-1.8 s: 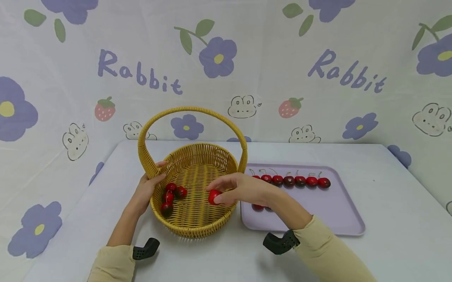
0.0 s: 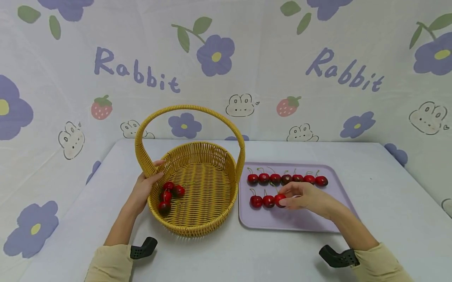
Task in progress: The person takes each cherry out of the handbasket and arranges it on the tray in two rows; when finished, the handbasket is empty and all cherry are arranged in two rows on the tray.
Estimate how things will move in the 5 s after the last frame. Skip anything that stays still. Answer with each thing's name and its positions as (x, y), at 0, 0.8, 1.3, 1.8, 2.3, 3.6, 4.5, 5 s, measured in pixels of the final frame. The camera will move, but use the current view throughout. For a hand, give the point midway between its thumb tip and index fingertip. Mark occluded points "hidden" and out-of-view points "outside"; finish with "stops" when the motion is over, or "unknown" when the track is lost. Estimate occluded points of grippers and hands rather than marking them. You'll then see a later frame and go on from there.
right hand: (279, 193) (277, 194) (277, 193) (279, 191) (280, 182) (219, 181) (199, 177) (194, 176)

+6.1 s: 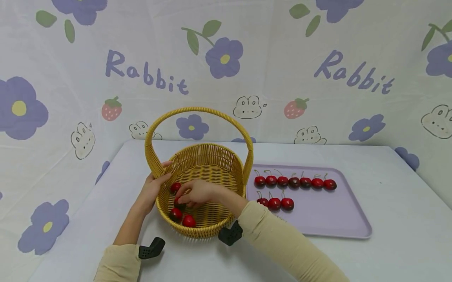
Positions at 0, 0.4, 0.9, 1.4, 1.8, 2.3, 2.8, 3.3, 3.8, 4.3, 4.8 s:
dark red cherry: (179, 203) (174, 206) (172, 209) (172, 207) (173, 207) (175, 206) (190, 192) (199, 191) (216, 194) (232, 200) (254, 204)
right hand: (186, 195) (181, 201) (180, 198) (180, 197) (179, 202) (183, 201) (197, 188) (206, 187) (221, 188) (236, 194) (256, 197)

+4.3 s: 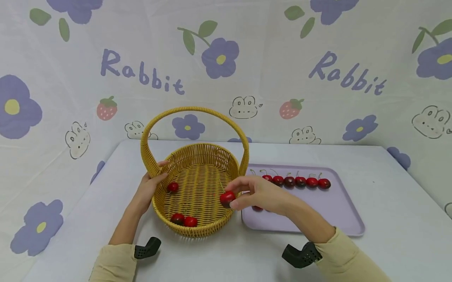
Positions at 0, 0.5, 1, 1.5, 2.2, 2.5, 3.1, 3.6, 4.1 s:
dark red cherry: (227, 199) (249, 203) (271, 205) (292, 203) stops
right hand: (232, 193) (251, 196) (273, 199) (289, 197) (294, 196) (292, 197) (291, 197) (293, 194) (295, 193)

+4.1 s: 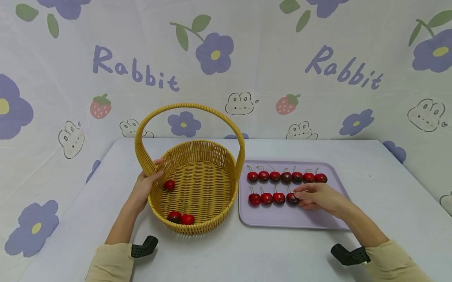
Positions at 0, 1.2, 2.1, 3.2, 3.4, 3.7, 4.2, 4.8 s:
right hand: (292, 189) (290, 191) (294, 178) (235, 179) (222, 180) (210, 184) (201, 197) (195, 208)

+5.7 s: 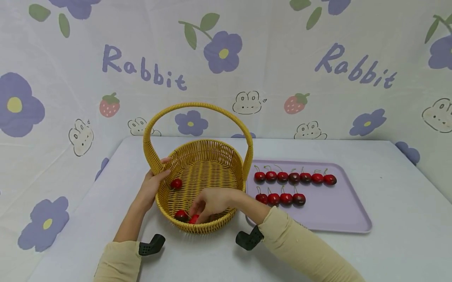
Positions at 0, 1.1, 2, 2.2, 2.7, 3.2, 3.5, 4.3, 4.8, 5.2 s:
bright red cherry: (194, 219) (216, 194) (259, 190) (271, 191) (296, 196) (312, 196) stops
right hand: (201, 213) (220, 188) (258, 186) (269, 186) (291, 190) (307, 190) stops

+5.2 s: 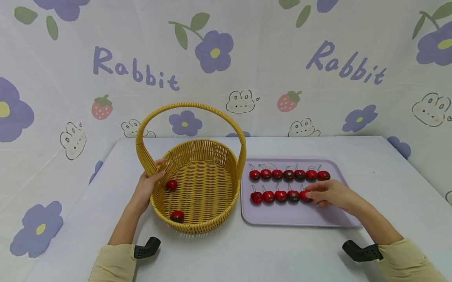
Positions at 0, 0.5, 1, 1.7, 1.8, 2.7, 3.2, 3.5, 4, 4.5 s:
right hand: (301, 188) (307, 180) (298, 172) (256, 177) (250, 178) (204, 189) (191, 197) (188, 204) (184, 209) (185, 208)

